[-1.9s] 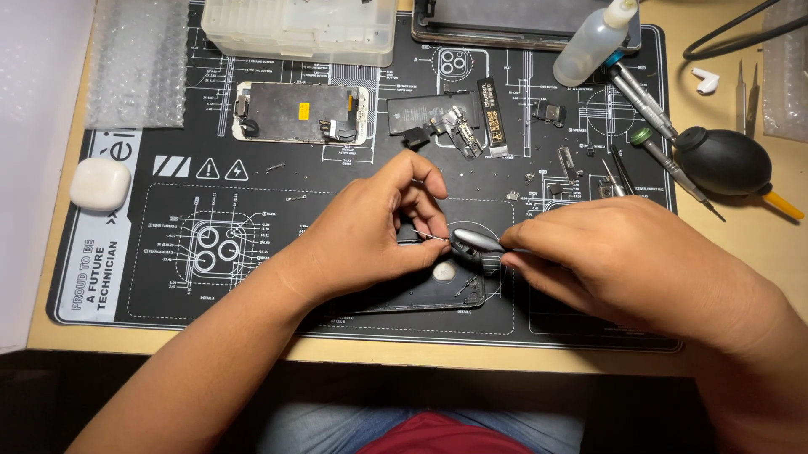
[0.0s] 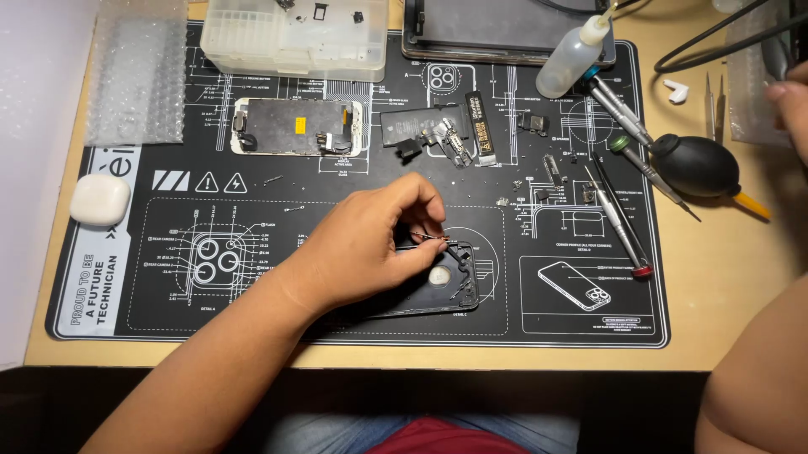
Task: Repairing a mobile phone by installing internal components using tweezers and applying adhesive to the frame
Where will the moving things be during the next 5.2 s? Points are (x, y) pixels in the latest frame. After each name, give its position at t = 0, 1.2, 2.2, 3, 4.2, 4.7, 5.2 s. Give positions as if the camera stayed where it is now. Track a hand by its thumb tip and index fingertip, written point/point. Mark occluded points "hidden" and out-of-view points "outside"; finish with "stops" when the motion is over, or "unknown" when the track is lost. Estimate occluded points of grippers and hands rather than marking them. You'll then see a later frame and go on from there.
purple and black toothbrush: hidden (689, 88) (705, 135) stops
small black flex cable: (442, 242) (437, 247) (436, 249) (433, 251) (454, 258) (453, 256) (447, 255)
left hand: (437, 245)/(435, 223) (418, 225)/(415, 219) (407, 222)/(400, 220) (404, 236)/(412, 229) (422, 263)/(417, 237) (424, 259)/(419, 241) (423, 258)/(413, 247)

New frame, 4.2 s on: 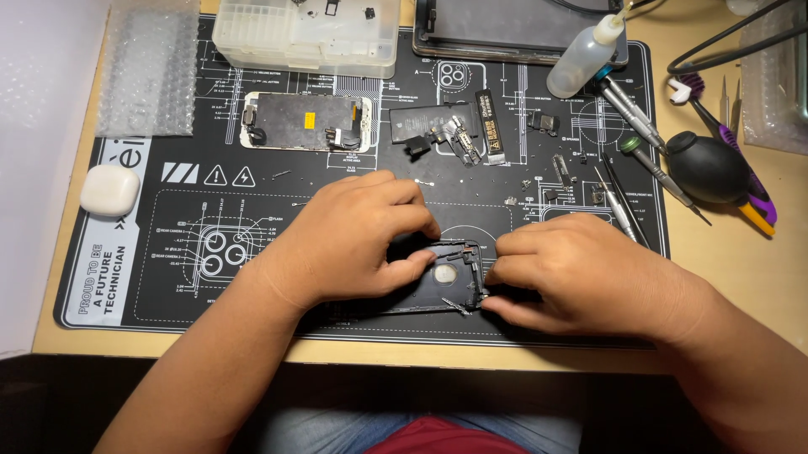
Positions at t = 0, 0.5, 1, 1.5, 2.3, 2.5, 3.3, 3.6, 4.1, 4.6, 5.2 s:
dark phone back housing: (412, 285) (412, 287) (417, 288) (415, 290) (418, 293) (419, 293) (436, 294) (440, 296) (447, 297) (444, 296) (421, 291)
left hand: (432, 260)/(427, 234) (434, 256)/(430, 238) (433, 256)/(424, 244) (439, 243)/(428, 236) (437, 253)/(431, 243) (442, 253)/(433, 243) (450, 253)/(439, 242) (451, 253)/(442, 242) (453, 253)/(439, 243) (451, 251)/(437, 244) (435, 251)/(430, 240)
right hand: (483, 303)/(514, 285) (482, 257)/(478, 241) (472, 254)/(477, 243) (474, 246)/(475, 243) (479, 256)/(481, 251) (478, 254)/(481, 254) (478, 250)/(483, 253) (478, 253)/(479, 252) (480, 251)/(481, 250) (481, 252)/(482, 250) (471, 248)/(476, 247)

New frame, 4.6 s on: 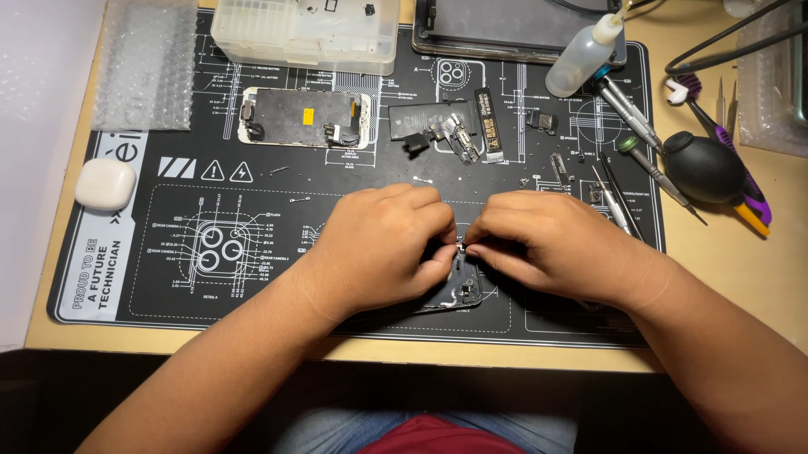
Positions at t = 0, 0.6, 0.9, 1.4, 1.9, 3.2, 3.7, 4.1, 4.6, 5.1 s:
dark phone back housing: (442, 293) (419, 287) (416, 287) (413, 288) (411, 288) (412, 289) (412, 289) (417, 290) (422, 291) (435, 298)
left hand: (449, 247)/(435, 240) (433, 248)/(428, 236) (428, 249)/(422, 239) (427, 249)/(422, 241) (431, 246)/(423, 240) (444, 239)/(428, 240) (446, 239)/(429, 238) (446, 238)/(430, 236) (447, 242)/(435, 238) (455, 246)/(438, 237)

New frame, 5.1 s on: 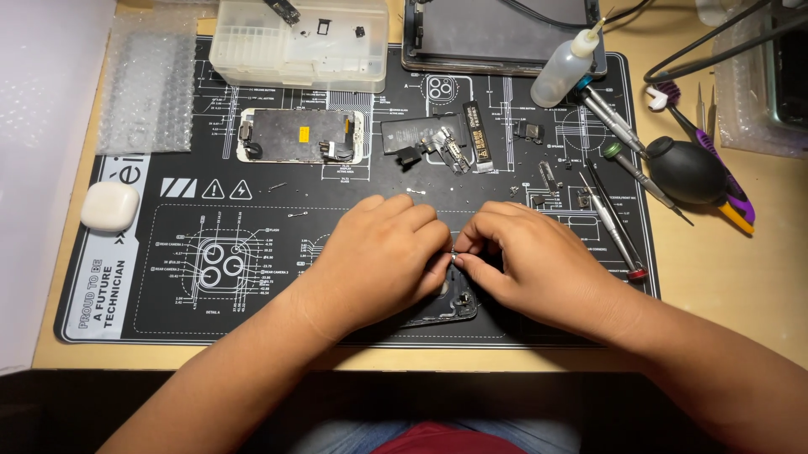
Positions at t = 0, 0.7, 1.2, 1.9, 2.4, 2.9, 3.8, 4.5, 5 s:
dark phone back housing: (432, 306) (444, 271) (446, 271) (450, 271) (450, 271) (455, 266) (454, 271) (450, 276) (427, 285)
left hand: (449, 254)/(432, 246) (450, 231)/(435, 231) (447, 230)/(436, 230) (447, 232)/(435, 235) (448, 235)/(437, 238) (448, 252)/(435, 260) (438, 266)/(448, 257) (448, 255)/(445, 237) (440, 243)/(433, 240)
right hand: (465, 262)/(473, 256) (473, 243)/(464, 232) (469, 238)/(466, 231) (469, 236)/(464, 233) (468, 239)/(466, 237) (468, 261)/(466, 253) (468, 267)/(468, 252) (465, 256)/(461, 244) (467, 245)/(460, 243)

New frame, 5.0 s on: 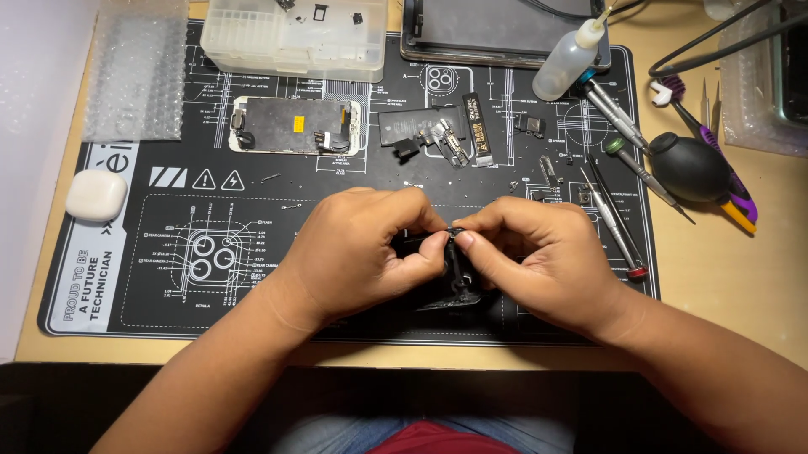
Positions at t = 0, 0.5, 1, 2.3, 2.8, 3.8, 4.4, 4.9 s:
dark phone back housing: (423, 280) (375, 280) (343, 288) (333, 289) (333, 288) (351, 286) stops
silver screwdriver with red cap: (612, 223) (612, 223) (610, 221) (618, 205) (617, 204) (520, 203) (518, 199) (496, 225)
left hand: (437, 237)/(431, 233) (406, 233)/(420, 224) (376, 245)/(389, 245) (366, 246)/(378, 248) (366, 247)/(380, 249) (390, 243)/(401, 240) stops
right hand: (465, 240)/(457, 238) (588, 153)/(586, 160) (606, 217)/(642, 231) (621, 231)/(646, 233) (633, 223)/(647, 230) (519, 211)/(506, 193) (519, 204)/(504, 191) (486, 227)/(482, 221)

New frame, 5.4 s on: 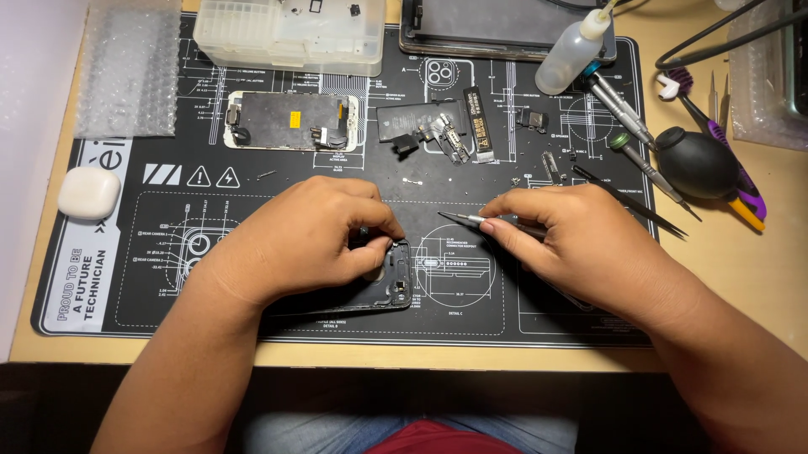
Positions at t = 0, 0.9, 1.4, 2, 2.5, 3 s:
silver screwdriver with red cap: (495, 227) (442, 238) (429, 249) stops
left hand: (382, 244)/(399, 243) (367, 223)/(376, 219) (366, 227)/(372, 227) (369, 225)/(375, 231) (373, 221)/(373, 230) (374, 221)/(373, 231)
right hand: (487, 229)/(483, 221) (463, 264)/(444, 227) (449, 275)/(425, 233) stops

